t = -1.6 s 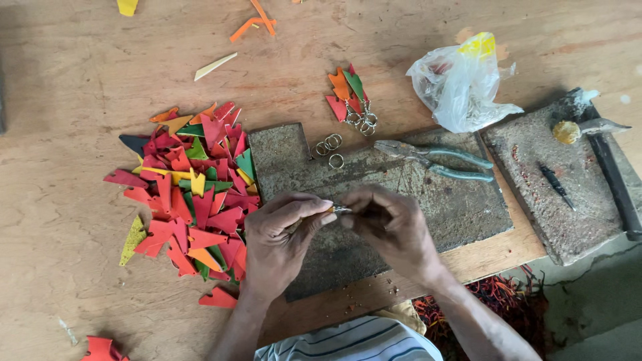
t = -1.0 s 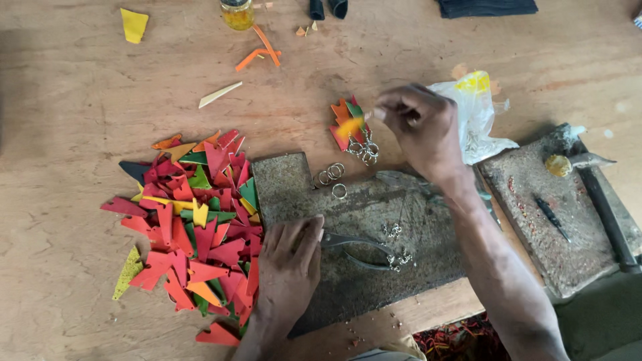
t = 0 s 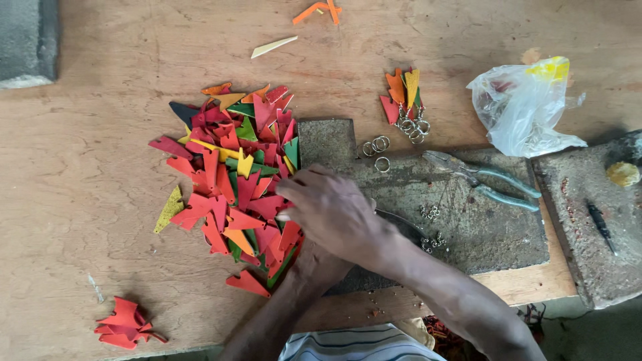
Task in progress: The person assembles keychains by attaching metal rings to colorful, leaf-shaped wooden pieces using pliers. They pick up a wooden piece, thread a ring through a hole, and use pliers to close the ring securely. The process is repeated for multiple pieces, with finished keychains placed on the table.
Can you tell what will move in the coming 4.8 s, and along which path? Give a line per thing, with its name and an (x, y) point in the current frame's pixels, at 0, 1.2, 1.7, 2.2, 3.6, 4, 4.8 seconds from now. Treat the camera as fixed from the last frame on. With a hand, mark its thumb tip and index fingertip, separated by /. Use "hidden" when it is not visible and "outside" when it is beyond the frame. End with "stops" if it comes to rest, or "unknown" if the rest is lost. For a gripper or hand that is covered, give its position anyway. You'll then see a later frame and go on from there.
red leaf-shaped piece: hidden (375, 217) (388, 215) (394, 229) (378, 210) stops
dark metal pliers: (399, 225) (401, 227) (363, 195) stops
left hand: (351, 239)/(351, 224) (378, 221)/(372, 216) (385, 222)/(389, 209) (391, 231)/(392, 226) (381, 215)/(381, 204) stops
right hand: (286, 214)/(280, 191) (410, 233)/(413, 216) (456, 209)/(449, 200) (399, 276)/(402, 260) (413, 232)/(414, 225) (433, 219)/(425, 207) (417, 207)/(411, 204)

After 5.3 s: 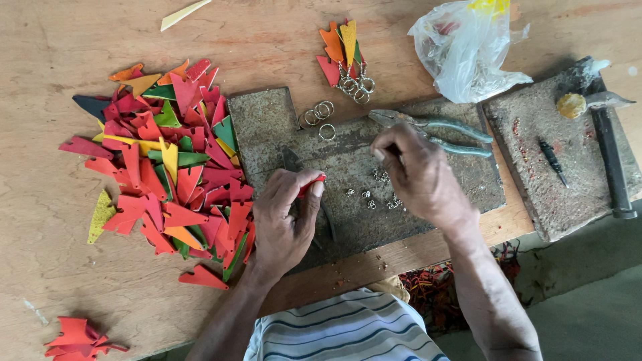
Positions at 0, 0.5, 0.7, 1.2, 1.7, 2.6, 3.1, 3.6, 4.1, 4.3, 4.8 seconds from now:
red leaf-shaped piece: (312, 185) (313, 188) (314, 189) (317, 192) (316, 194) (304, 199) (314, 197) (316, 202) (311, 204) (312, 204) (318, 197)
small metal jump ring: hidden hidden (346, 187) (336, 182) (335, 186) (330, 191) (336, 195) (338, 202) (336, 201) (337, 198) (339, 190)
left hand: (320, 185)/(318, 174) (324, 187)/(322, 178) (326, 190)/(325, 178) (327, 192)/(325, 177) (329, 195)/(329, 183) (326, 193)/(329, 186) (329, 199)/(325, 189) (337, 210)/(332, 200) (335, 209)/(330, 202) (335, 204)/(328, 197) (333, 202)/(335, 188)
right hand: (385, 146)/(379, 152) (384, 161)/(382, 162) (351, 181)/(344, 179) (337, 177)/(331, 160) (335, 188)/(333, 168) (341, 196)/(341, 193) (342, 199)/(344, 196) (344, 204)/(343, 199) (340, 210)/(343, 201) (341, 200)/(345, 197) (352, 180)/(344, 182)

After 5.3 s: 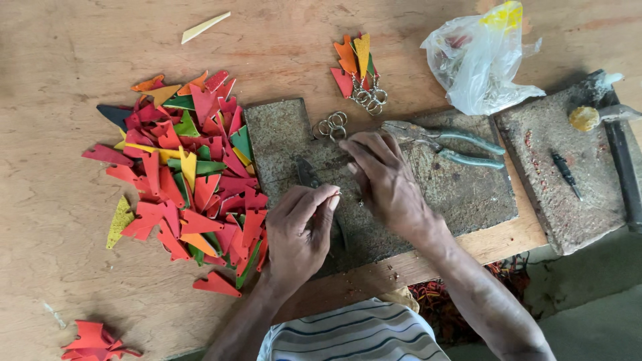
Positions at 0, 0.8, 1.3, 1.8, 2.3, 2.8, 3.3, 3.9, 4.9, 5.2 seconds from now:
red leaf-shaped piece: (332, 196) (324, 220) (346, 208) (367, 196) (361, 202) hidden hidden (376, 198) (376, 199) (364, 189)
teal-handled pliers: (437, 142) (437, 142) (437, 142) (437, 142) (437, 142) (437, 142) (468, 158) (498, 162) (522, 157) (522, 157)
clear packet of key rings: (500, 94) (500, 94) (500, 94) (496, 59) (545, 54) (424, 128) (421, 127) (421, 127) (421, 127) (417, 138)
white and yellow plastic bag: (475, 58) (475, 58) (475, 58) (475, 58) (475, 58) (475, 58) (475, 58) (475, 58) (464, 37) (470, 38)
left hand: (336, 198)/(332, 188) (336, 201)/(338, 190) (369, 189)/(373, 175) (376, 190)/(378, 178) (376, 189)/(378, 175) (380, 189)/(387, 178) (378, 186)/(380, 177) (392, 202)/(396, 194) (396, 202)/(398, 199) (379, 191)/(380, 182)
right hand: (350, 161)/(341, 140) (375, 159)/(379, 136) (439, 136)/(441, 113) (500, 68)/(501, 75) (570, 82)/(569, 82) (401, 181)/(433, 126) (445, 163)/(452, 139) (487, 168)/(478, 143) (458, 93)/(461, 78) (390, 127)/(407, 103)

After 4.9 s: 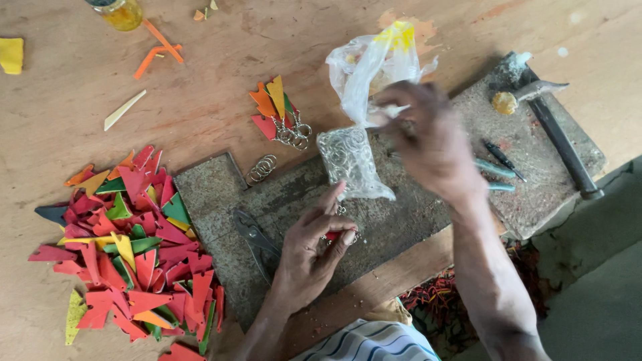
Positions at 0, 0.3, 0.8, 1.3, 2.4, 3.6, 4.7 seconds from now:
red leaf-shaped piece: (332, 236) (321, 228) hidden hidden (295, 225) stops
clear packet of key rings: (351, 162) (355, 171) (359, 149) (356, 157) (357, 149) (360, 148) (363, 155)
left hand: (354, 233)/(355, 229) (337, 225)/(336, 217) (349, 237)/(352, 230) (345, 238)/(347, 232) (345, 212)/(356, 189) (350, 193)/(343, 197) (327, 184)/(323, 174)
right hand: (382, 121)/(382, 107) (336, 161)/(346, 135) (363, 138)/(385, 126) (374, 137)/(384, 124) (365, 173)/(363, 162) (365, 176)/(348, 167) (374, 186)/(366, 179)

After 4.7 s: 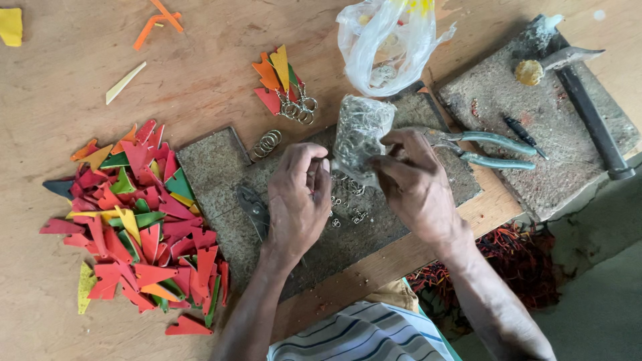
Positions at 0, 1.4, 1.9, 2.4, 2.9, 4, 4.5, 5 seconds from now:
red leaf-shaped piece: (286, 208) (286, 208) (286, 208) (286, 208) hidden hidden (281, 215) (276, 224)
clear packet of key rings: (361, 135) (323, 115) (322, 112) (303, 111) (321, 111) (387, 117) stops
left hand: (325, 166)/(321, 155) (331, 125)/(335, 114) (337, 122)/(316, 93) (308, 117)/(290, 92) (324, 109)/(337, 104) (302, 195)/(300, 193) (299, 199)/(283, 195) (300, 200)/(286, 195)
right hand: (374, 168)/(365, 161) (348, 165)/(347, 150) (367, 161)/(364, 149) (376, 177)/(364, 160) (355, 132)/(355, 105) (338, 197)/(336, 185) (331, 195)/(313, 183) (315, 203)/(314, 199)

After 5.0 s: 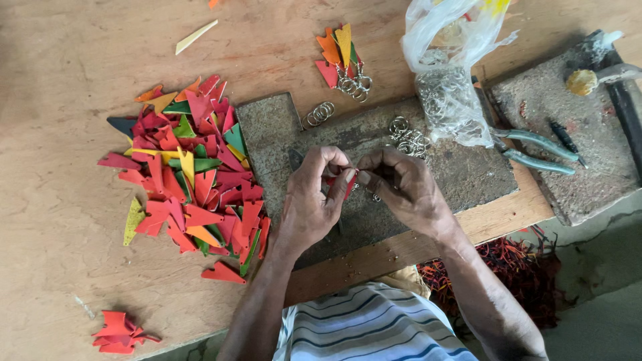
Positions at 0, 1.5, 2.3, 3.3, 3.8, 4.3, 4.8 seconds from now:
red leaf-shaped piece: (343, 185) (355, 172) hidden (354, 174) (351, 173) stops
key ring with chain: hidden (403, 152) (403, 149) (387, 159) (378, 160) (372, 158) (373, 158)
left hand: (353, 172)/(341, 164) (355, 183)/(356, 170) (358, 183)/(356, 172) (355, 182)/(352, 172) (356, 185)/(351, 171) (354, 183)/(350, 169) (353, 178)/(347, 171)
right hand: (364, 178)/(363, 173) (407, 148)/(401, 145) (408, 151)/(399, 141) (389, 168)/(392, 151) (375, 165)/(382, 148) stops

